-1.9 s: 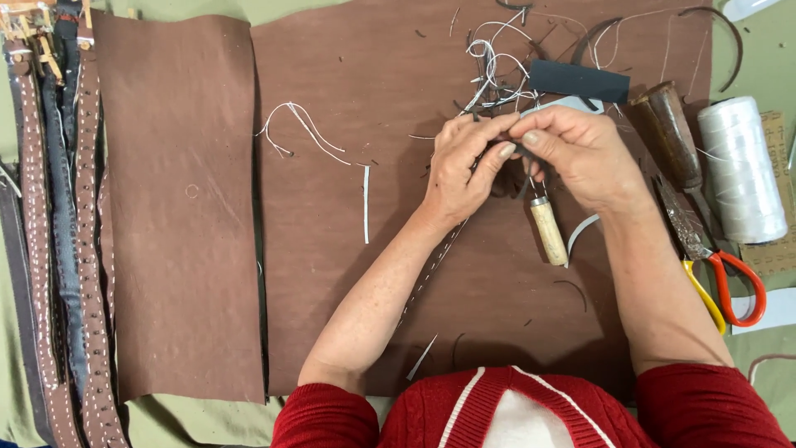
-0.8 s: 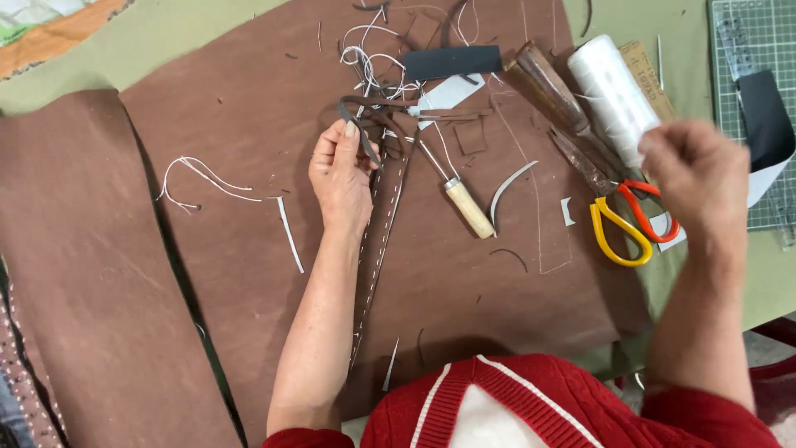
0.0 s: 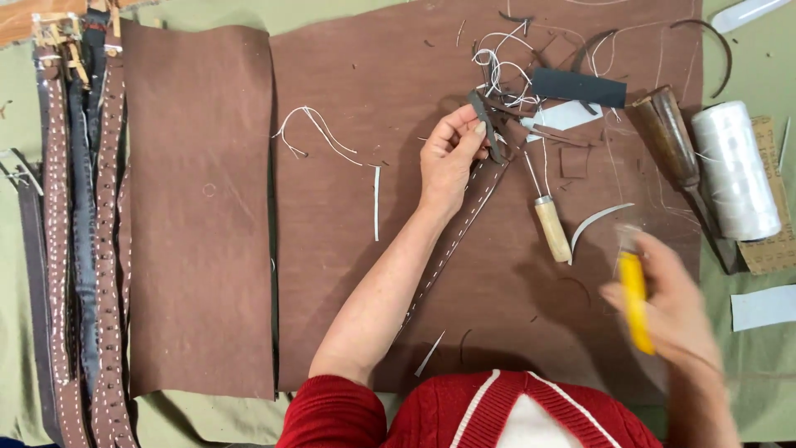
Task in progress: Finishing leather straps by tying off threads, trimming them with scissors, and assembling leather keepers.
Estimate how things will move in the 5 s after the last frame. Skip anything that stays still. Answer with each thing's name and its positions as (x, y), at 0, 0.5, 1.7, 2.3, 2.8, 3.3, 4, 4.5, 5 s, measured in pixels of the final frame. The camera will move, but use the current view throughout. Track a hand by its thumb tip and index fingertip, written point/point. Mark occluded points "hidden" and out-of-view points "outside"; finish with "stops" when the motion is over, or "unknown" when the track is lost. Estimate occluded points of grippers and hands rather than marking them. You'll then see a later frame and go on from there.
scissors with yellow and orange handles: (629, 255) (538, 184) (531, 191) (535, 193) (541, 206) (546, 212) (542, 203) (541, 210) (544, 210)
thin dark leather strip: (485, 126) (482, 123) (495, 121) (497, 125) (501, 132) stops
left hand: (481, 128)/(480, 110) (477, 123)/(469, 104) (494, 132)/(483, 116) (495, 136)/(485, 119) (505, 142)/(495, 113) (508, 148)/(493, 110) (506, 146)/(492, 109) (499, 145)/(499, 126) (502, 142)/(492, 114)
right hand: (608, 296)/(633, 235) (510, 230)/(541, 176) (503, 225)/(531, 182) (506, 224)/(534, 183) (511, 233)/(543, 190) (514, 237)/(545, 197) (511, 229)/(539, 190) (506, 239)/(533, 203) (516, 232)/(538, 201)

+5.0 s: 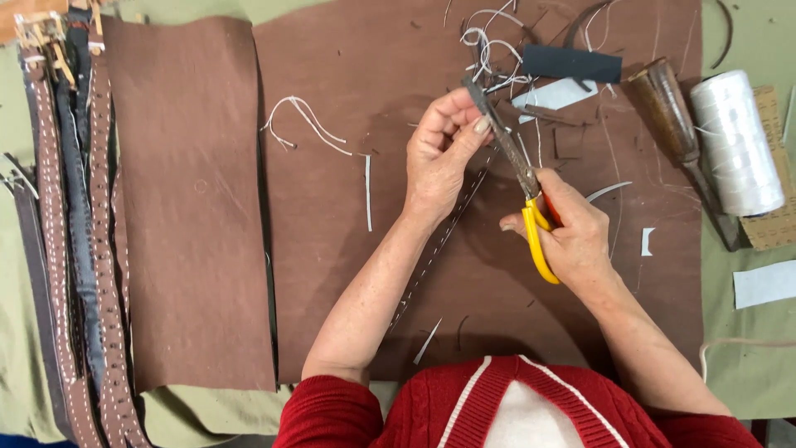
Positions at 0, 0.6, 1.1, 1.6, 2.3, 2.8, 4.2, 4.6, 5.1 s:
thin dark leather strip: (488, 112) (490, 112) (491, 112) (482, 107) (486, 112) (489, 114) (502, 123) (507, 126) (511, 129)
left hand: (486, 119)/(475, 90) (488, 122)/(478, 92) (491, 126)/(478, 90) (479, 117)/(473, 94) (486, 120)/(478, 93) (490, 122)/(480, 94) (500, 134)/(490, 102) (504, 136)/(497, 104) (507, 138)/(500, 105)

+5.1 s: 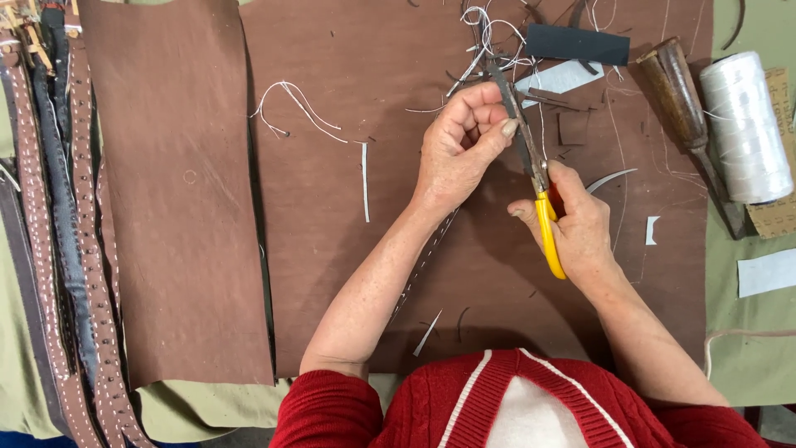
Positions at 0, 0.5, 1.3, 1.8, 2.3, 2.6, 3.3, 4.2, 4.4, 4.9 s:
scissors with yellow and orange handles: (540, 180) (625, 143) (582, 117) (613, 108) (617, 102) (574, 122) (572, 142) (539, 154) stops
thin dark leather strip: (514, 117) (518, 116) (494, 117) (498, 111) (503, 109) (524, 134) (465, 74) (474, 95) (476, 99) (481, 104)
left hand: (510, 126)/(502, 91) (515, 127)/(510, 90) (468, 90)/(474, 84) (432, 76)/(441, 75) (441, 84)/(436, 61) (511, 126)/(522, 102) (455, 88)/(461, 74) (468, 91)/(471, 84) (473, 95)/(475, 90) (480, 98)/(482, 94)
right hand: (511, 205)/(537, 175) (572, 171)/(600, 133) (541, 157)/(559, 123) (571, 142)/(584, 113) (572, 141)/(589, 107) (551, 159)/(563, 116) (544, 179)/(558, 128) (541, 197)/(522, 162) stops

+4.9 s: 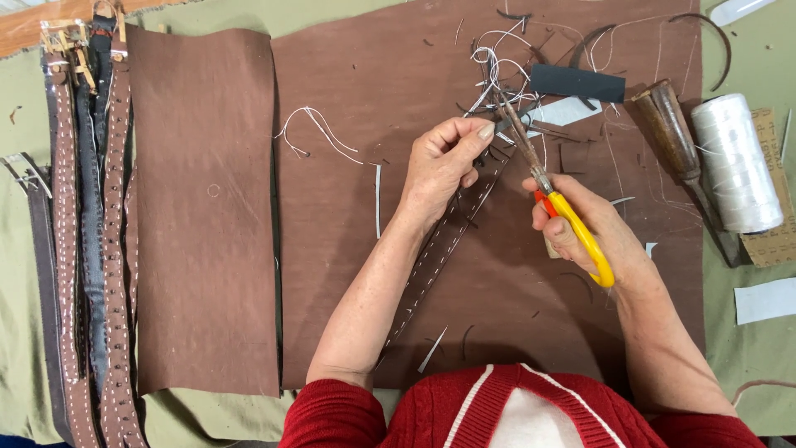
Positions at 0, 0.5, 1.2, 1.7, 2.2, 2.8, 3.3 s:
scissors with yellow and orange handles: (542, 182) (542, 181) (540, 182) (579, 166) (643, 177) (644, 201) (644, 201)
thin dark leather strip: (490, 134) (489, 136) (490, 135) (480, 133) (442, 147) (461, 141) (463, 166)
left hand: (490, 129)/(492, 126) (494, 130)/(493, 127) (492, 130)/(492, 126) (483, 126)/(485, 125) (447, 117)/(448, 98) (465, 126)/(464, 115) (476, 127)/(478, 114)
right hand: (546, 219)/(527, 190) (542, 215)/(524, 191) (535, 210)/(520, 191) (567, 190)/(563, 168) (636, 206)/(655, 170) (510, 140)/(501, 103) (484, 137)/(481, 127)

